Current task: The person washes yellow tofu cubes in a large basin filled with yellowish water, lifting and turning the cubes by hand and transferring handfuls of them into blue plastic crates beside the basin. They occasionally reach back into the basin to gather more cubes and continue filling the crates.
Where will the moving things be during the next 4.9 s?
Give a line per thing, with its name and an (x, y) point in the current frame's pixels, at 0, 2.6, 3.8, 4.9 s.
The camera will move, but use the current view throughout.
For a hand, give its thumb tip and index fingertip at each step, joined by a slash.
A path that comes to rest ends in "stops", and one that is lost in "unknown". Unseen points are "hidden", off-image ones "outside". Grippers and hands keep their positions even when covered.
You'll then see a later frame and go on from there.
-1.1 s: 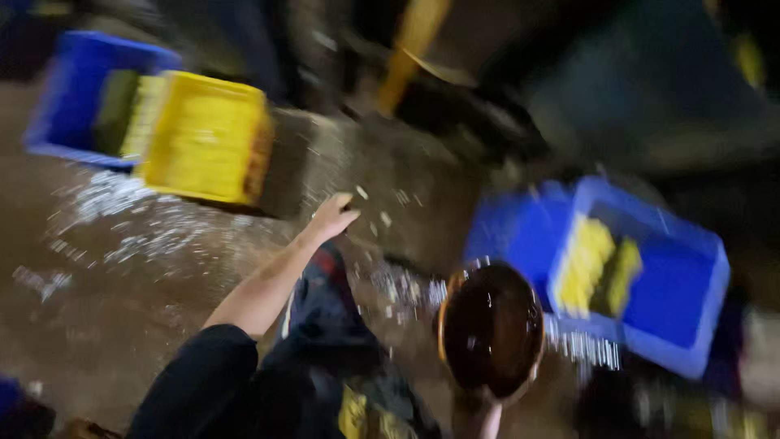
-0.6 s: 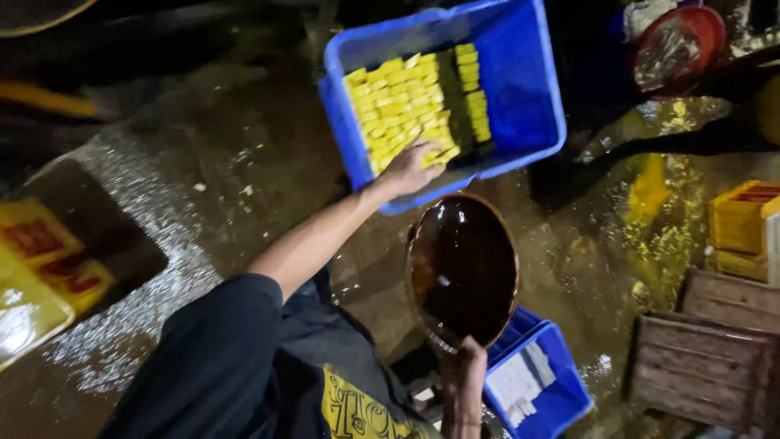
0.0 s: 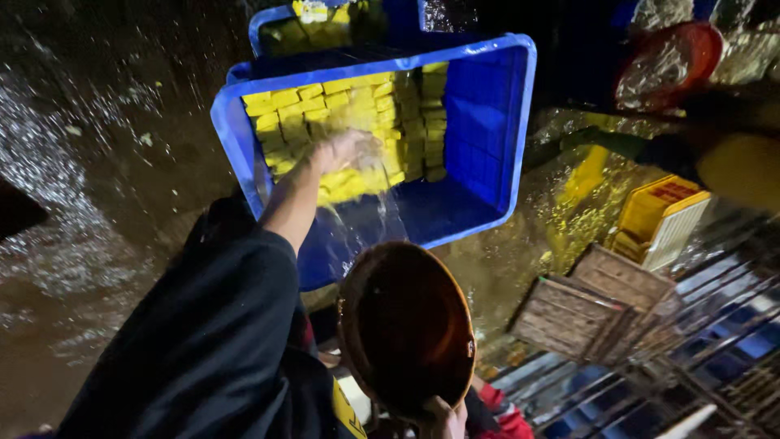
left hand: (374, 131)/(387, 145) outside outside outside
right hand: (432, 404)/(442, 372) outside outside outside

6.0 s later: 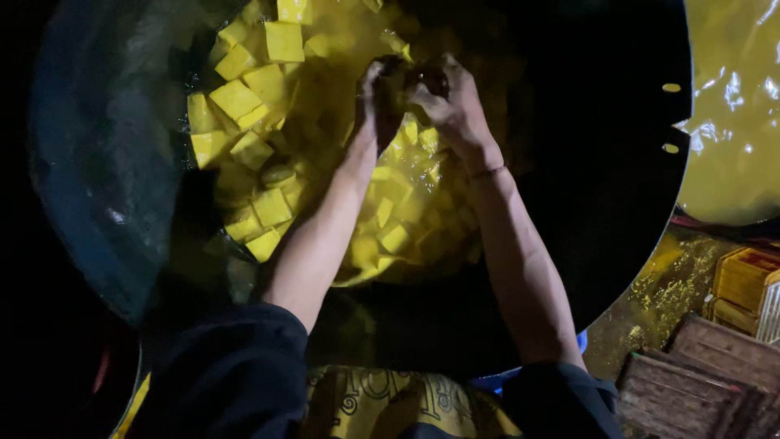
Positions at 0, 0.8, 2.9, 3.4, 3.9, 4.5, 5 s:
handful of yellow tofu cubes: (400, 88) (334, 14) hidden hidden hidden hidden hidden
handful of yellow tofu cubes: hidden hidden hidden hidden hidden (374, 56) (422, 88)
left hand: (375, 60)/(398, 52) (287, 2)/outside unknown
right hand: (415, 98)/(430, 71) (429, 87)/(432, 66) (422, 284)/(431, 281) (463, 183)/(454, 152) (468, 95)/(470, 67) (425, 102)/(426, 83) (438, 79)/(445, 57)

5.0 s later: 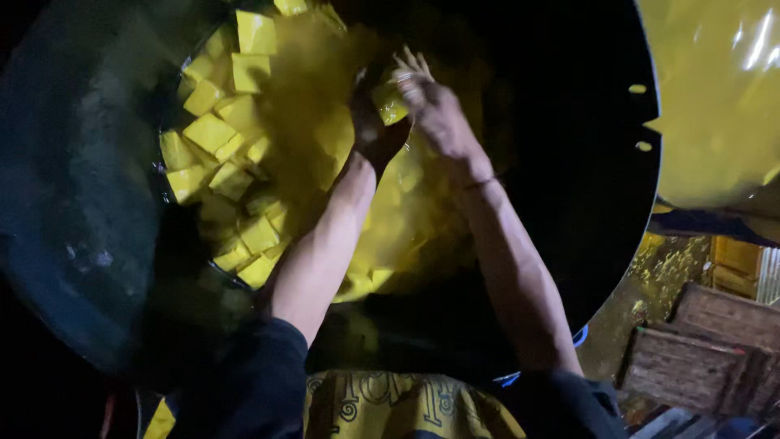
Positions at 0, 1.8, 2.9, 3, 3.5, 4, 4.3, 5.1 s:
handful of yellow tofu cubes: (391, 100) (630, 369) hidden hidden hidden hidden hidden hidden
left hand: (370, 74)/(393, 64) (587, 342)/(603, 283) unknown
right hand: (405, 92)/(410, 69) (606, 402)/(645, 354) (521, 326)/(529, 320) (553, 330)/(569, 320) (425, 228)/(422, 211) (449, 106)/(457, 88) (433, 129)/(435, 113) (387, 100)/(397, 61)

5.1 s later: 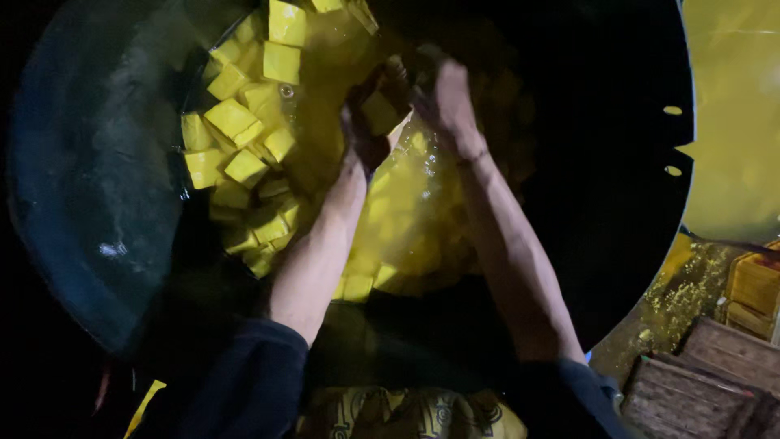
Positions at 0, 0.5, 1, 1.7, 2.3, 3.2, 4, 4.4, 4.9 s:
handful of yellow tofu cubes: (388, 104) (384, 114) (373, 99) (542, 190) (439, 310) hidden hidden hidden hidden
handful of yellow tofu cubes: hidden hidden hidden hidden hidden hidden hidden (375, 112) (390, 97)
left hand: (361, 84)/(382, 72) (365, 91)/(375, 86) (349, 71)/(366, 70) (552, 154)/(563, 119) (515, 341)/(555, 301) (361, 262)/(374, 248) (397, 168)/(405, 151) (387, 121)/(391, 101) (363, 63)/(386, 53)
right hand: (403, 99)/(417, 61) (421, 55)/(436, 30) (425, 53)/(430, 34) (494, 243)/(581, 160) (452, 300)/(450, 292) (479, 235)/(495, 201) (427, 92)/(437, 71) (430, 127)/(435, 111) (394, 100)/(408, 71)

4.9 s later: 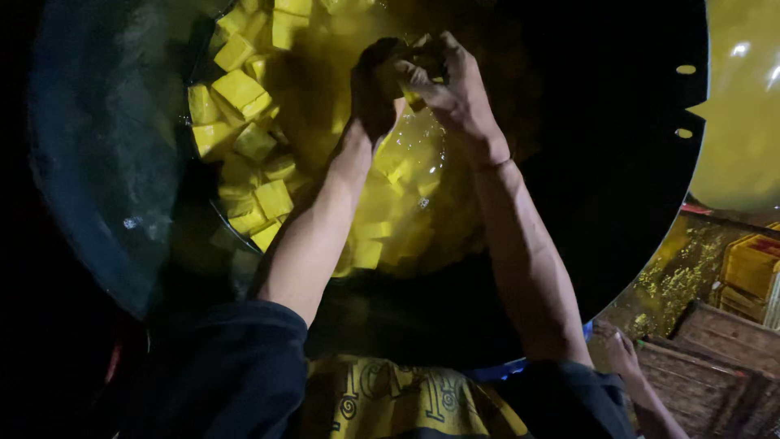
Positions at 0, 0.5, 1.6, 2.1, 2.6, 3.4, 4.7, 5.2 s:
handful of yellow tofu cubes: (402, 78) (347, 21) (420, 63) (566, 308) (435, 323) hidden hidden hidden
left hand: (375, 45)/(397, 35) outside (405, 32)/(426, 24) unknown
right hand: (407, 81)/(421, 51) (435, 141)/(430, 119) (450, 90)/(446, 64) (610, 388)/(627, 357) (438, 307)/(445, 315) (436, 281)/(447, 274) (407, 62)/(418, 44) (430, 85)/(424, 73)

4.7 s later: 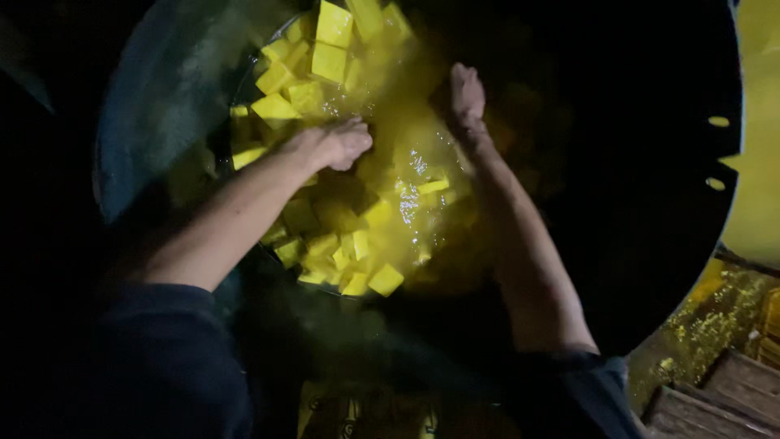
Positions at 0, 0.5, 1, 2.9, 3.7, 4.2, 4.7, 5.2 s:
handful of yellow tofu cubes: hidden (397, 109) (417, 106) (645, 372) hidden hidden hidden hidden
left hand: (345, 157)/(356, 147) (398, 93)/(403, 82) (397, 82)/(421, 74) (646, 369)/(659, 309) (587, 371)/(628, 325) (354, 263)/(373, 240) (362, 236)/(377, 228) (382, 210)/(385, 208)
right hand: (436, 89)/(448, 72) (458, 115)/(453, 102) (426, 106)/(436, 64) (609, 398)/(658, 361) (420, 281)/(433, 278) (501, 321)/(525, 288) (472, 307)/(493, 280) (479, 279)/(496, 257)

